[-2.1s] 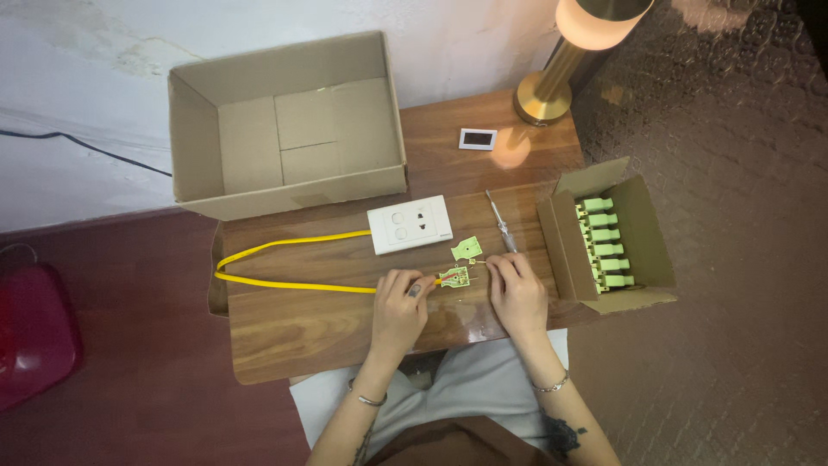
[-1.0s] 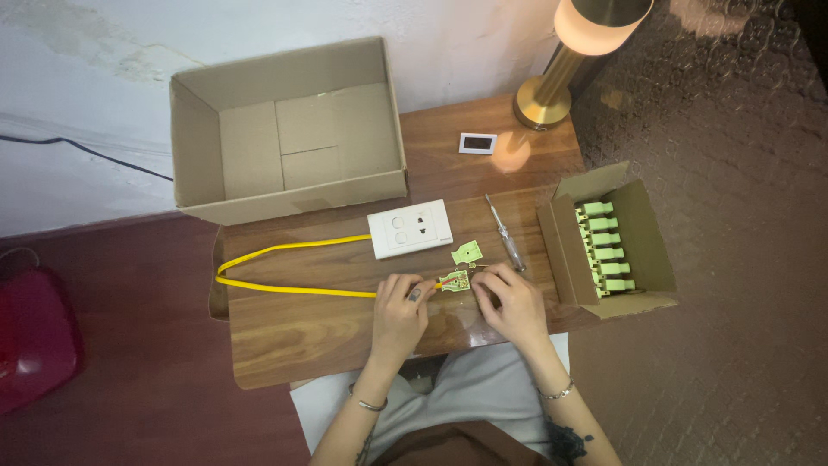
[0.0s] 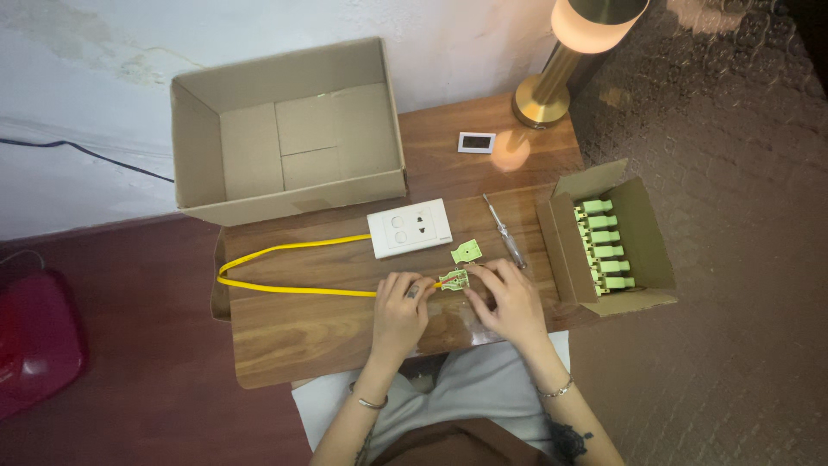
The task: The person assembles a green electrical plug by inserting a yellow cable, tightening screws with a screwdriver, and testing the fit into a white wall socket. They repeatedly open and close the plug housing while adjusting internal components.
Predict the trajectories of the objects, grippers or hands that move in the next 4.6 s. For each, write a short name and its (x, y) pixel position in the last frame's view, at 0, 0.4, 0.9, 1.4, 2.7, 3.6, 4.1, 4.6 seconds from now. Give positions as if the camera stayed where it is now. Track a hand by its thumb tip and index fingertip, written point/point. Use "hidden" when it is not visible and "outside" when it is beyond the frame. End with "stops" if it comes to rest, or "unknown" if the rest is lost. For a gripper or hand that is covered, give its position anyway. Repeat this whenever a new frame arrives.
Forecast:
left hand: (433, 288)/(433, 285) (418, 281)/(419, 280) (412, 262)/(413, 263) (408, 266)/(409, 264) (456, 292)/(450, 274) stops
right hand: (467, 292)/(466, 272) (467, 292)/(465, 274) (467, 292)/(466, 275) (467, 292)/(464, 274) (483, 282)/(484, 278) (471, 286)/(470, 283) (488, 267)/(487, 264) (487, 270)/(486, 268)

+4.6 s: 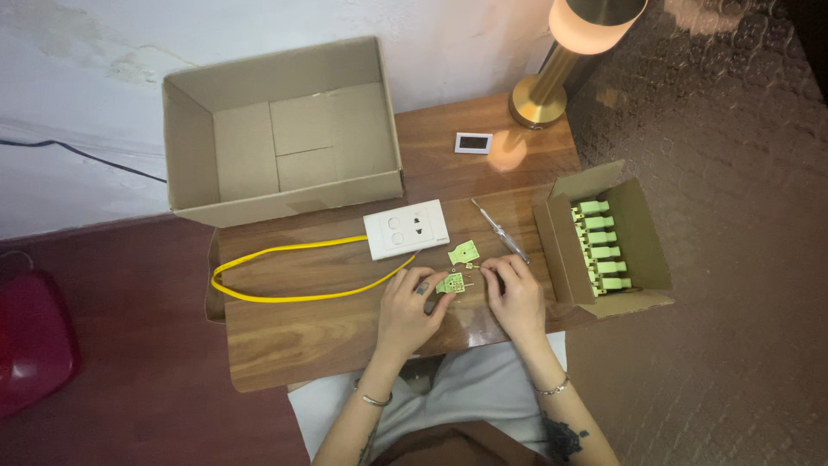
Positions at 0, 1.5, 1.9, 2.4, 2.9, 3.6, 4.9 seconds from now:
green plug cover: (463, 252) (458, 256) (462, 256) (473, 250) (473, 255) (453, 283) (454, 288)
right hand: (484, 271)/(483, 270) (473, 264)/(461, 252) (476, 264)/(466, 256) (479, 257)/(475, 239) (475, 269)/(472, 245) (456, 296)/(449, 272) (462, 299)/(463, 292)

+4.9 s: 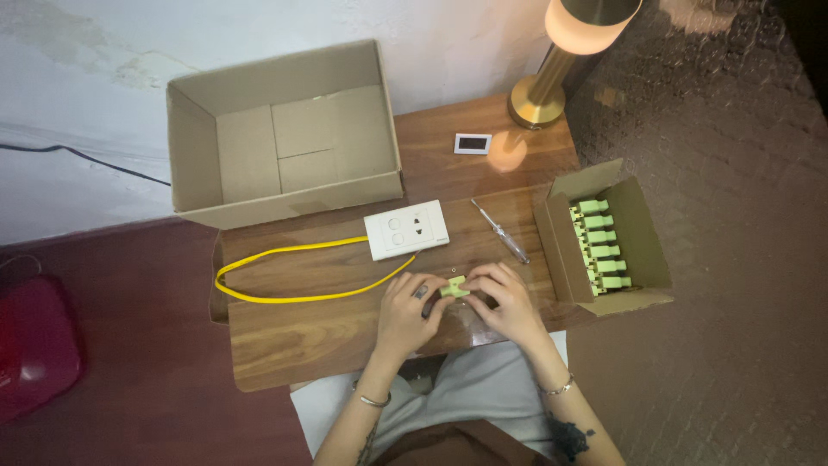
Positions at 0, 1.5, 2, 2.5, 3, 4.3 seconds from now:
left hand: (453, 299)/(449, 287) (447, 272)/(441, 269) (434, 273)/(435, 271) (401, 272)/(406, 267) (416, 296)/(420, 286) (435, 288)/(433, 283)

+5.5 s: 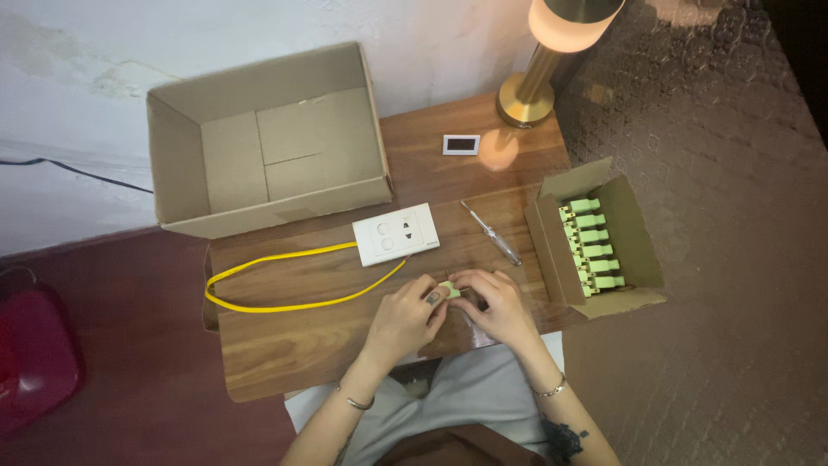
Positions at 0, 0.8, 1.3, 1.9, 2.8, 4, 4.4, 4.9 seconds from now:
green plug base: (448, 291) (446, 297) (429, 278) stops
green plug cover: (448, 289) (446, 296) (429, 278) stops
clear-handled screwdriver: (490, 233) (490, 233) (490, 233) (490, 233) (490, 233) (490, 233) (489, 233) (487, 271)
small metal screw: hidden hidden hidden (454, 271) (457, 266) (428, 284) stops
left hand: (443, 311)/(441, 301) (437, 308)/(440, 296) (430, 290)/(428, 282) stops
right hand: (449, 301)/(454, 288) (453, 297)/(454, 278) (449, 275)/(446, 271) (457, 277)/(459, 272) (461, 268)/(460, 268) (434, 290)/(430, 284) (489, 259)/(502, 235) (491, 285)/(493, 277)

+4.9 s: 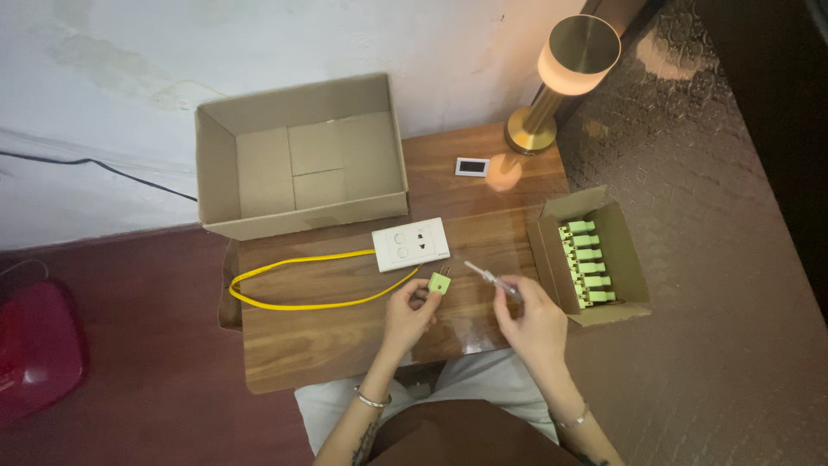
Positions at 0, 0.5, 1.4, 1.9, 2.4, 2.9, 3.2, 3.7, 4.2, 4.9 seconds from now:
clear-handled screwdriver: (494, 281) (473, 302) stops
right hand: (498, 293)/(500, 287) (489, 313)/(482, 303) (471, 311)/(475, 295) (474, 309)/(477, 301) (474, 315)/(470, 298) (476, 307)/(478, 292) (476, 312)/(472, 295) (472, 311)/(479, 298) (477, 306)/(481, 301) (476, 308)/(485, 307)

